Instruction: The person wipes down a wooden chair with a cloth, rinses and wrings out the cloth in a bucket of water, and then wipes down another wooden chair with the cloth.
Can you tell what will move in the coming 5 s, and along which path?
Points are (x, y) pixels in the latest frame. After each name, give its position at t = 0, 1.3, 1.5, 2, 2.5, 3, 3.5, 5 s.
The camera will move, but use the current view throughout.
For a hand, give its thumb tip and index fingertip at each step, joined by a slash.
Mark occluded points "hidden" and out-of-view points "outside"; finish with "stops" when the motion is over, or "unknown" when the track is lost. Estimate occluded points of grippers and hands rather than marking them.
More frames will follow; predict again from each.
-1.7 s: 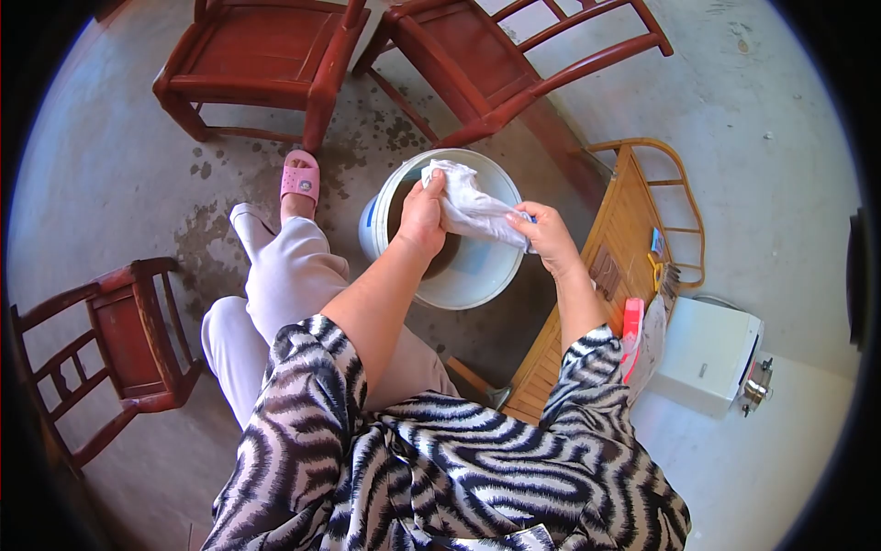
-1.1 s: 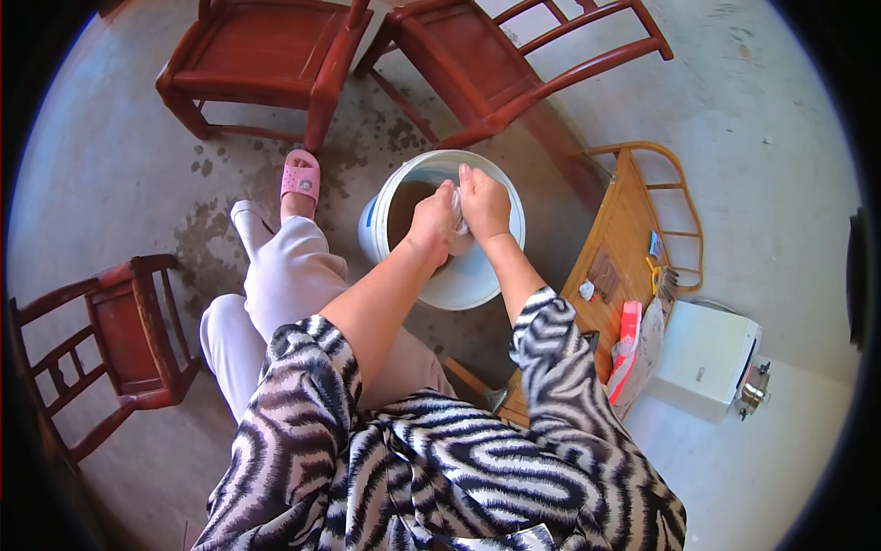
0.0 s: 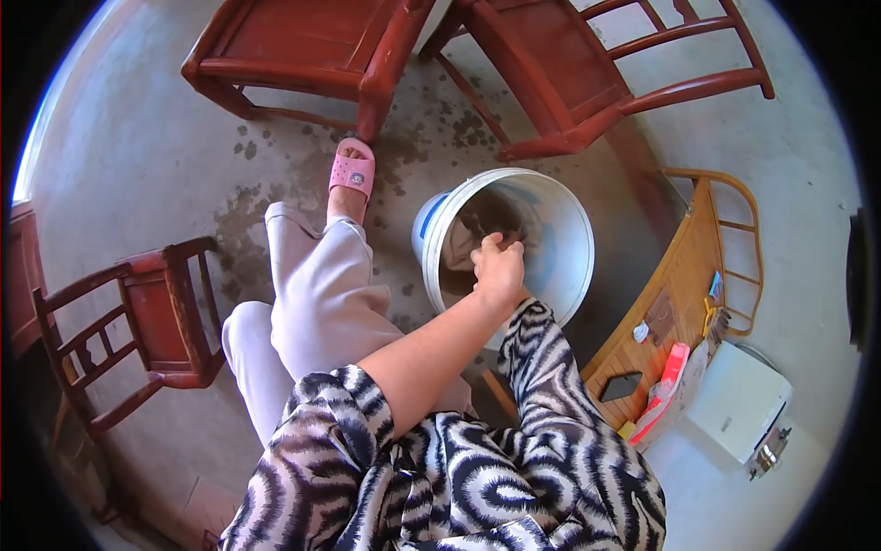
white cloth: (461, 245) (510, 252) (515, 250) (515, 234) (535, 254) (545, 280) (522, 264) (540, 269)
left hand: (516, 247)/(497, 239) (505, 242)/(518, 237) (507, 232)/(528, 231) (527, 231)/(543, 238) (552, 276)/(550, 277) (558, 303)/(545, 294) (516, 276)/(509, 267) (527, 275)/(531, 274)
right hand: (488, 242)/(498, 237) (523, 212)/(525, 231) (525, 211)/(521, 226) (537, 214)/(547, 195) (576, 229)/(525, 217) (562, 222)/(537, 226) (538, 212)/(525, 225) (561, 265)/(561, 238)

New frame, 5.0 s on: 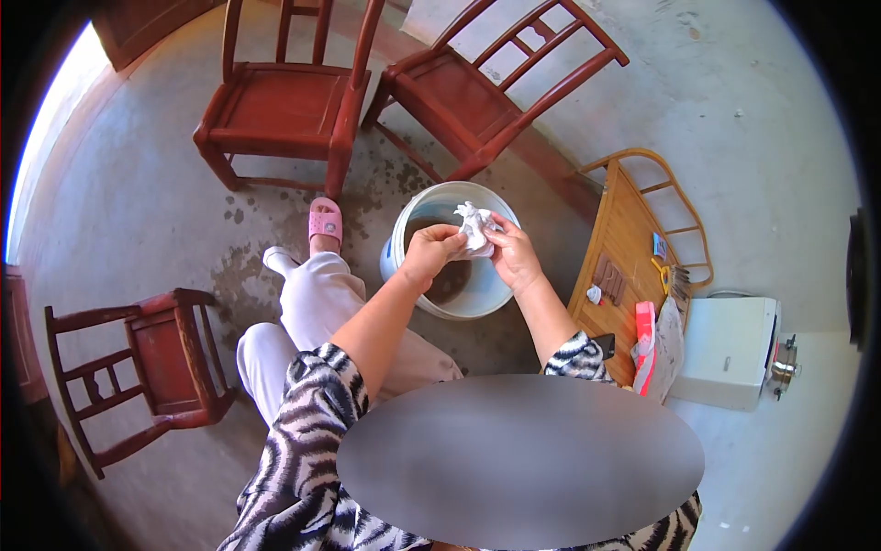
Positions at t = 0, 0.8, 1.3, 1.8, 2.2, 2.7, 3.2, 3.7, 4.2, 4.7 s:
white cloth: (474, 231) (448, 188) (346, 165) (183, 278) (179, 275) (181, 265) (150, 298) (187, 309) (158, 285) (146, 278)
left hand: (464, 233)/(467, 235) (426, 177)/(427, 173) (302, 116)/(322, 103) (134, 295)/(135, 284) (137, 291)/(142, 283) (147, 293)/(146, 283) (151, 323)/(151, 282) (165, 294)/(164, 265) (156, 283)/(170, 252) (142, 277)/(149, 262)
right hand: (488, 225)/(484, 211) (478, 183)/(473, 161) (412, 125)/(367, 130) (197, 221)/(189, 228) (194, 230)/(190, 236) (176, 201)/(173, 197) (160, 368)/(146, 350) (166, 221)/(147, 246) (163, 289)/(152, 259) (177, 324)/(159, 298)

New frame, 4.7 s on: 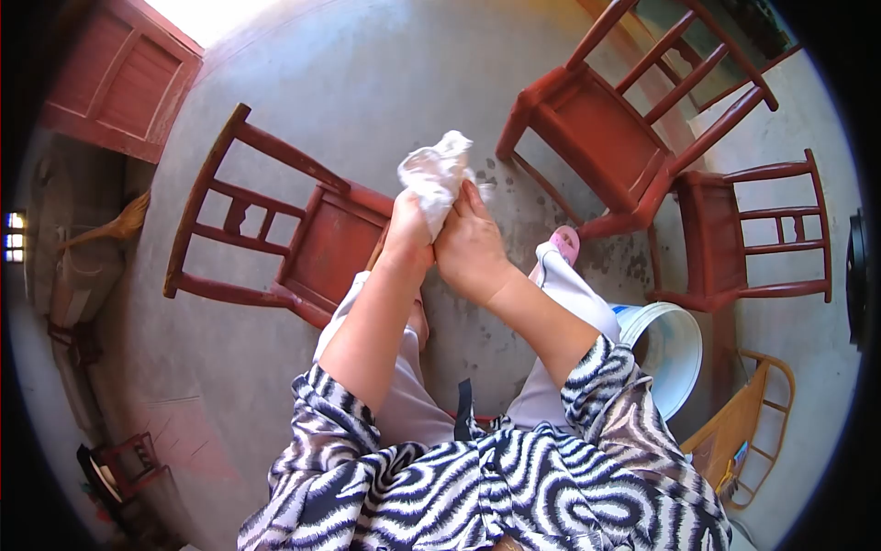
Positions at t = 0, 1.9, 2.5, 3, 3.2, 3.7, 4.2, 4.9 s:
white cloth: (435, 175) (516, 233) (491, 275) (486, 273) (475, 280) (479, 277) (485, 273) (490, 278)
left hand: (436, 172)/(447, 164) (444, 170)/(496, 196) (403, 162)/(484, 148) (391, 160)/(451, 138) (396, 154)/(439, 137) (371, 168)/(418, 142) (387, 173)/(434, 151) (376, 166)/(424, 138)
right hand: (436, 235)/(432, 199) (480, 208)/(479, 179) (470, 200)/(433, 193) (436, 213)/(408, 207) (431, 222)/(405, 214) (448, 229)/(422, 207) (509, 236)/(463, 235) (475, 218)/(456, 212)

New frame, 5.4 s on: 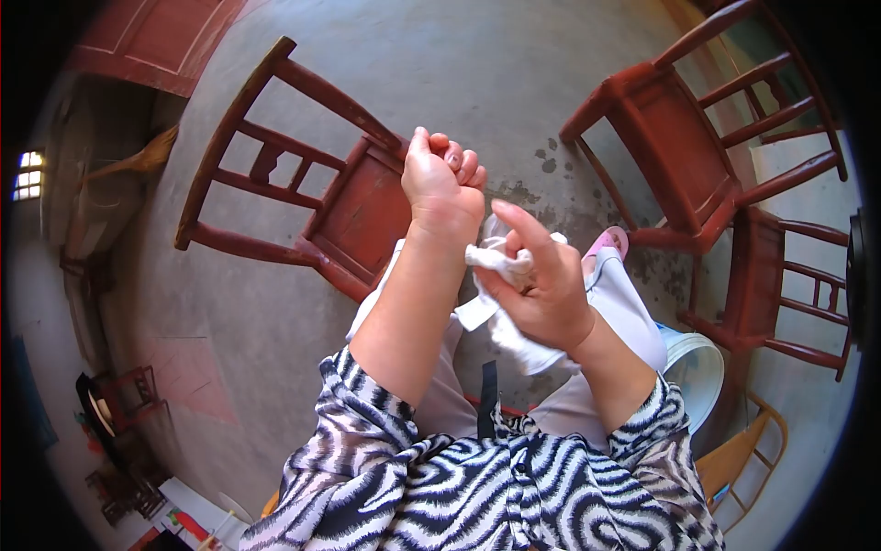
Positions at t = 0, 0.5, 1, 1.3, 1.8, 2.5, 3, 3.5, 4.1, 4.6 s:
white cloth: (504, 289) (486, 277) (491, 288) (550, 200) (526, 140) (535, 212) (679, 237) (685, 209) (692, 189) (690, 202)
worn red wooden chair: (325, 196) (325, 196) (325, 196) (325, 196) (325, 196) (325, 196) (343, 196) (284, 243) (268, 263) (266, 264)
left hand: (420, 130)/(440, 143) (434, 129)/(454, 144) (448, 118)/(464, 145) (440, 102)/(466, 133) (516, 133)/(544, 148) (301, 178)/(283, 162) (234, 204)/(219, 197) (210, 335)/(205, 335) (209, 336)/(204, 342) (212, 339)/(209, 349)
right hand: (485, 272)/(498, 220) (480, 290)/(469, 202) (508, 266)/(492, 199) (609, 176)/(583, 153) (597, 162)/(559, 134) (607, 179)/(570, 164) (754, 229)/(714, 192) (747, 203)/(712, 175) (761, 191)/(734, 159) (756, 198)/(730, 171)

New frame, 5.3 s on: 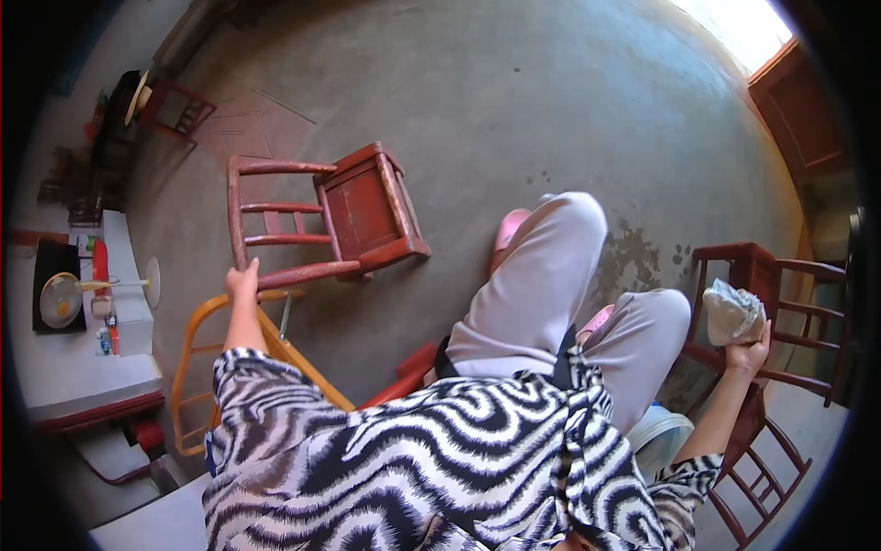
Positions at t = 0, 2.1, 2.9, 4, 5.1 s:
white cloth: (732, 313) outside outside outside outside
worn red wooden chair: (330, 218) (407, 222) stops
red wooden chair: (253, 16) (253, 16) (253, 16) (253, 16) outside
left hand: (256, 258)/(245, 271) (618, 227)/(582, 235) (447, 85)/(436, 96) (212, 72)/(214, 73) outside
right hand: (768, 319)/(757, 302) outside outside outside outside

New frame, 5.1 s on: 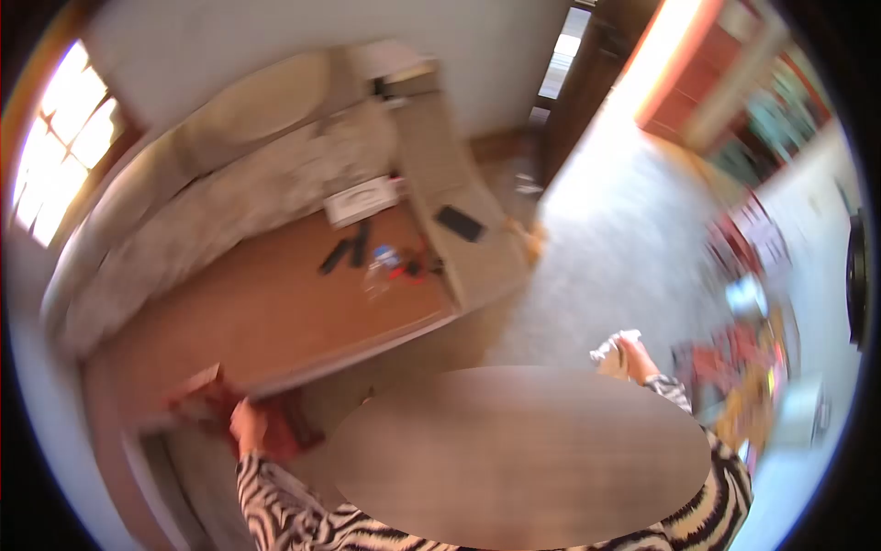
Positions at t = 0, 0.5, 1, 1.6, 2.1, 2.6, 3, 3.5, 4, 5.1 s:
white cloth: (614, 354) (580, 442) (579, 443) (657, 457) (687, 428) (707, 401) (738, 369) (748, 339) (756, 330) (767, 269)
red wooden chair: (262, 417) (265, 410) (310, 437) (458, 386) (549, 341) (689, 286) (711, 265) (719, 248) (721, 248) (747, 239)
left hand: (259, 413)/(250, 401) (282, 383)/(272, 370) (418, 419)/(410, 403) (578, 429)/(567, 427) (551, 345)/(548, 337) (682, 273)/(681, 271) (707, 246)/(706, 246) (720, 234)/(717, 231) (721, 243)/(719, 241) (748, 240)/(744, 237)
right hand: (621, 338)/(613, 342) (595, 425)/(591, 431) (592, 430)/(584, 434) (668, 447)/(663, 445) (695, 421)/(689, 421) (715, 398)/(710, 396) (745, 370)/(740, 369) (754, 344)/(751, 341) (760, 331)/(757, 329) (769, 265)/(766, 266)

